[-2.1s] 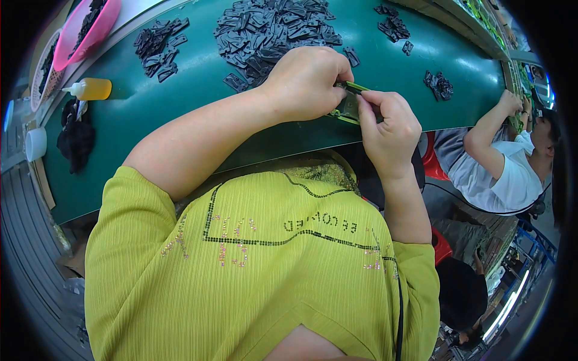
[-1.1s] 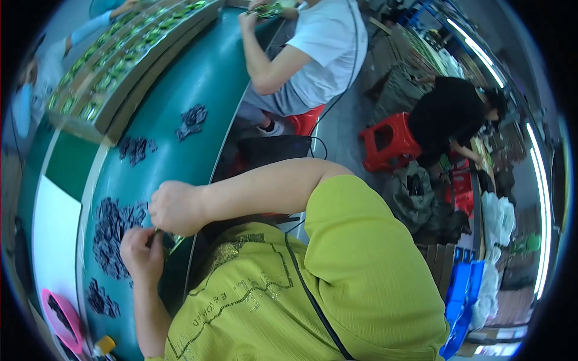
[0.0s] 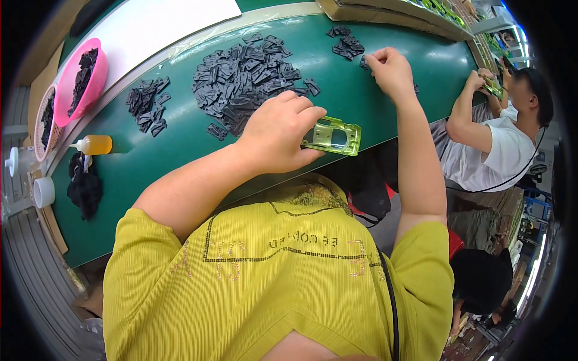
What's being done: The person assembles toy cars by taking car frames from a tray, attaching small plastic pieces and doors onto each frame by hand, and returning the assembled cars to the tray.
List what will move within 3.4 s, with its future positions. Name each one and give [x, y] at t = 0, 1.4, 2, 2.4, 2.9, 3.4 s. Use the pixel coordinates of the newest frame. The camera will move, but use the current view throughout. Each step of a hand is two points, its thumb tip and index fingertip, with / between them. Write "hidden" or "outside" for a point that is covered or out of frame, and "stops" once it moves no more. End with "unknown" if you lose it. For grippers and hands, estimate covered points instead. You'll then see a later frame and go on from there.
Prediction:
small black plastic piece: [365, 62] [325, 139] hidden hidden hidden hidden
left hand: [314, 150]/[322, 113] [310, 143]/[326, 108] [311, 145]/[326, 109] [313, 146]/[327, 113] [315, 144]/[323, 117] [313, 147]/[310, 140]
right hand: [364, 58]/[372, 60] [330, 139]/[329, 135] [333, 141]/[331, 139] [334, 139]/[327, 140] [334, 139]/[328, 140] [327, 149]/[329, 144]

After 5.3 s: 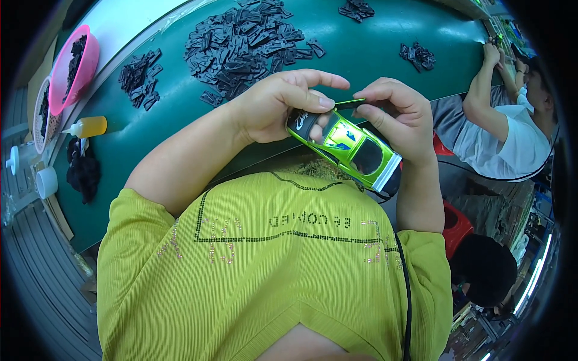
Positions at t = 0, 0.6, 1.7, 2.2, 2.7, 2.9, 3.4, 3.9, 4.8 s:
green toy car frame: [343, 144] [346, 145] [338, 78] [338, 90] [338, 90] [341, 85] [345, 90] [354, 98] [342, 84]
left hand: [328, 102]/[347, 91] [330, 97]/[346, 90] [324, 68]/[331, 63] [327, 73]/[324, 69] [324, 73]/[324, 71] [323, 69]/[325, 69] [326, 74]/[329, 72] [336, 89]/[333, 75] [321, 64]/[323, 70]
right hand: [360, 111]/[358, 99] [353, 106]/[355, 100] [348, 110]/[346, 95] [333, 126]/[336, 114] [327, 136]/[334, 126] [332, 124]/[338, 113] [338, 128]/[331, 115] [342, 115]/[341, 135] [335, 122]/[338, 108]

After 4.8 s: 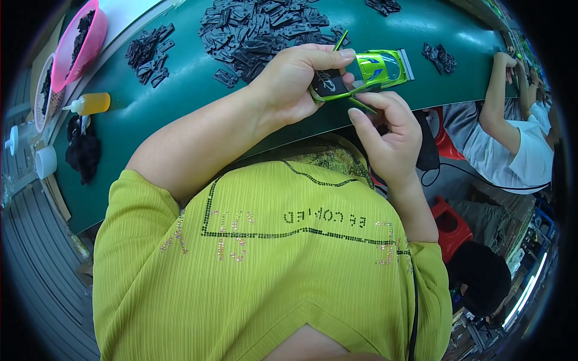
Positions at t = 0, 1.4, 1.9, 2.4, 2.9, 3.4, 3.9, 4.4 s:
green toy car frame: [361, 74] [337, 91] [340, 89] [416, 22] hidden hidden hidden hidden
left hand: [346, 50]/[347, 57] [352, 80]/[339, 54] [347, 76]/[335, 48] [349, 79]/[323, 13] [336, 95]/[337, 75] [333, 92]/[342, 81] [329, 97]/[343, 77] [324, 72]/[336, 60]
right hand: [355, 111]/[359, 98] [346, 119]/[357, 49] [355, 106]/[357, 65] [455, 47]/[460, 30] unknown

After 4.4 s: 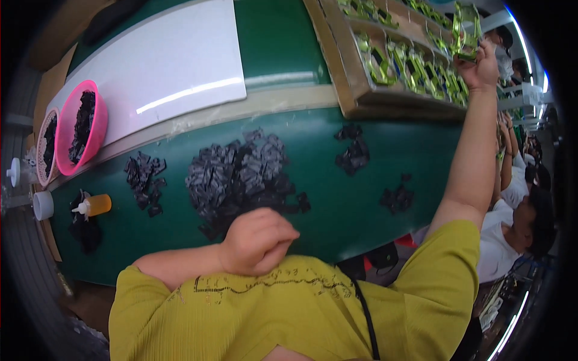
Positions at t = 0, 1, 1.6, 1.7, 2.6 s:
green toy car frame: [466, 32] [310, 234] [312, 230] [310, 229] [302, 230]
small black plastic piece: hidden [406, 163] [387, 184] [331, 222] [300, 221]
left hand: [284, 237]/[293, 235] [293, 245]/[299, 212] [288, 221]/[294, 208] [287, 220]/[291, 207] [295, 221]/[297, 207]
right hand: [476, 40]/[463, 33] [411, 171]/[412, 159] [390, 193]/[389, 181] [340, 227]/[337, 221] [313, 225]/[311, 223]

